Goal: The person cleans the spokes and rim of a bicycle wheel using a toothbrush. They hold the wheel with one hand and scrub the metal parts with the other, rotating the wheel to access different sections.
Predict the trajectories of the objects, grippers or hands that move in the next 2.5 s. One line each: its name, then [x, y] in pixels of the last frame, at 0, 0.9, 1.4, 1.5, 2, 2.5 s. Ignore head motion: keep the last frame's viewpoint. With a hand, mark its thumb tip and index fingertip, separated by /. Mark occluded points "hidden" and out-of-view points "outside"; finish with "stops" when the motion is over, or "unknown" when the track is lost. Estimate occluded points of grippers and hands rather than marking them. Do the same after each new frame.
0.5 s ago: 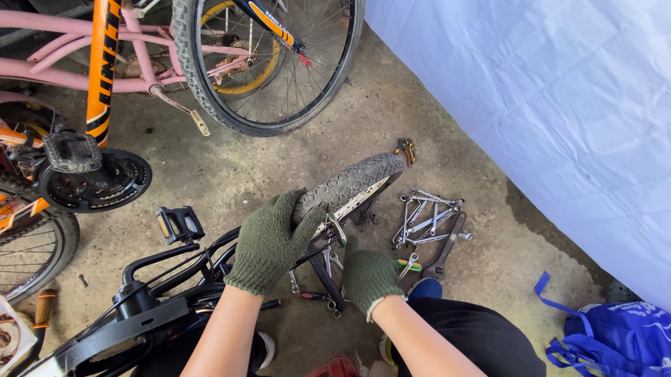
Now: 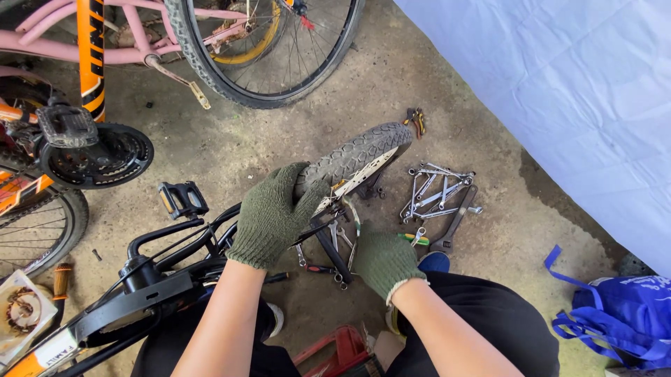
toothbrush: [356, 222] [350, 213] [411, 170] [411, 174] [382, 213] [390, 213]
left hand: [324, 184]/[308, 167] [321, 182]/[307, 163] [322, 185]/[309, 159] [324, 188]/[307, 155] [321, 189]/[310, 149] [321, 188]/[306, 148]
right hand: [363, 241]/[372, 237] [360, 221]/[362, 215] [412, 184]/[421, 184] [415, 189]/[423, 188] [385, 225]/[388, 213] [392, 226]/[392, 211]

